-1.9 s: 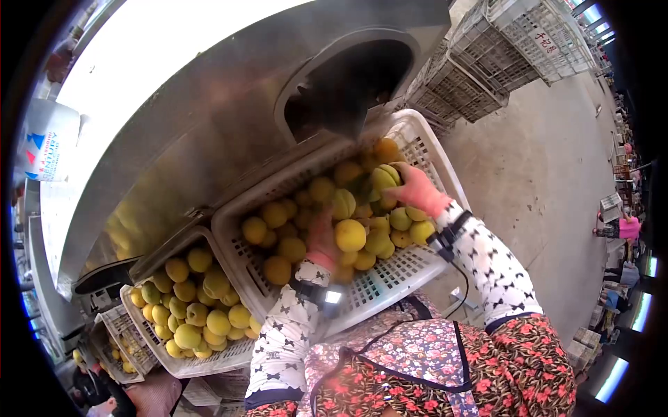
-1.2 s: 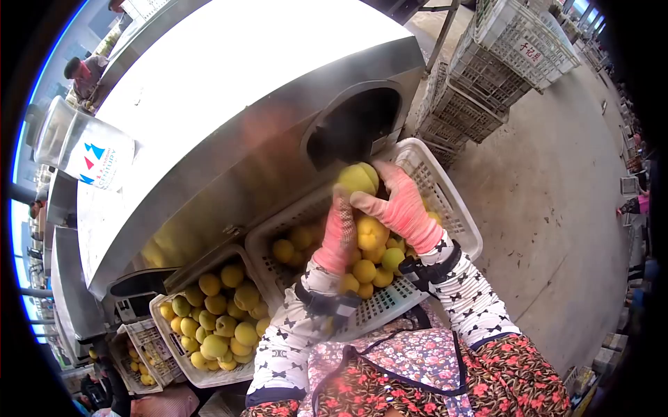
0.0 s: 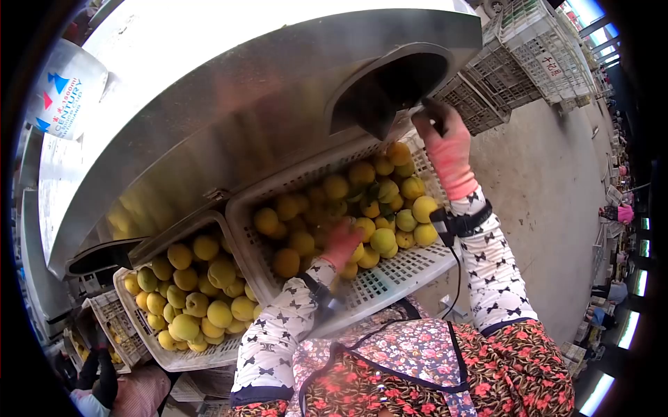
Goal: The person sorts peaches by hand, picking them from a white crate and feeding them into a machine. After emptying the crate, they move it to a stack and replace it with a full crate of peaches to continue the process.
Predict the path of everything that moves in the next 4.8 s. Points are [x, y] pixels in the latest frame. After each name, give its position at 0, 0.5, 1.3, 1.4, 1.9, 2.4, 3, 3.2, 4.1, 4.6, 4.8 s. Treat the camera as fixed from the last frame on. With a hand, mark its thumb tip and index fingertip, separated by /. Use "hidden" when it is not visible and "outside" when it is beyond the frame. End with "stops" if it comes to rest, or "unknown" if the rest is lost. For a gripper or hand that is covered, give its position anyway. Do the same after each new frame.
orange-yellow peach: [398, 154] [396, 152] [379, 111] hidden hidden hidden hidden hidden hidden hidden hidden
yellow peach: hidden hidden hidden hidden hidden [368, 208] [383, 124] [377, 71] hidden hidden hidden
yellow-green peach: hidden hidden hidden hidden hidden hidden hidden hidden [294, 228] [355, 237] [357, 190]
blemished yellow peach: hidden hidden hidden hidden hidden hidden hidden hidden hidden [392, 199] [403, 118]
left hand: [362, 228]/[353, 221] [370, 185]/[364, 179] [356, 259]/[350, 243] [354, 260]/[351, 245] [364, 252]/[363, 239] [373, 200]/[375, 183] [338, 176]/[338, 163] [322, 214]/[318, 206] [289, 226]/[292, 215] [349, 199]/[368, 194] [339, 168]/[360, 161]
right hand: [409, 123]/[419, 104] [393, 166]/[401, 147] [361, 118]/[391, 90] [355, 95]/[382, 74] [365, 188]/[348, 170] [402, 194]/[421, 134] [359, 139]/[398, 103] [377, 97]/[406, 75] [314, 215]/[316, 195] [385, 226]/[400, 156] [382, 141]/[422, 90]

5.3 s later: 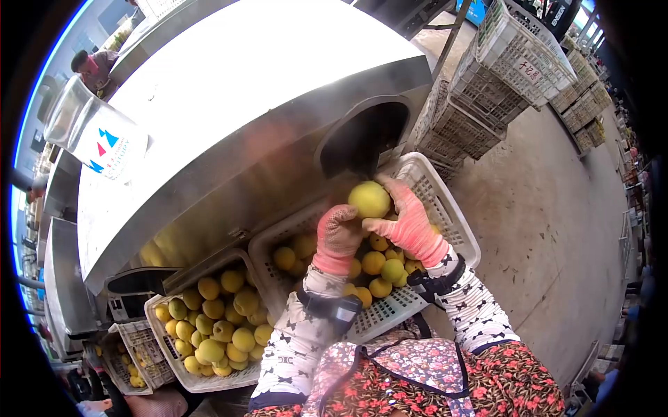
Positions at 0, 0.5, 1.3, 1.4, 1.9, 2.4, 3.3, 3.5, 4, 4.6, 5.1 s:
yellow-green peach: [368, 201] [351, 127] hidden hidden hidden hidden hidden hidden hidden hidden hidden
pale green peach: hidden hidden [393, 213] [396, 185] hidden hidden hidden hidden hidden hidden hidden
yellow peach: hidden hidden hidden hidden [361, 293] [356, 286] [351, 243] [362, 243] [341, 216] hidden hidden
golden yellow peach: hidden hidden hidden hidden hidden hidden [341, 209] [361, 199] hidden hidden hidden
left hand: [360, 217]/[358, 208] [335, 268]/[326, 253] [356, 302]/[354, 281] [363, 298]/[356, 277] [361, 305]/[357, 286] [360, 295]/[355, 282] [326, 207]/[351, 206] [341, 202]/[354, 187] [340, 208]/[338, 196] [316, 283]/[300, 273] [322, 290]/[311, 268]
right hand: [366, 223]/[375, 179] [353, 155]/[366, 133] [402, 227]/[396, 190] [403, 198]/[400, 160] [360, 135]/[371, 120] [383, 267]/[365, 259] [348, 157]/[377, 120] [364, 209]/[365, 171] [348, 209]/[368, 162] [333, 237]/[334, 221] [309, 243]/[305, 237]

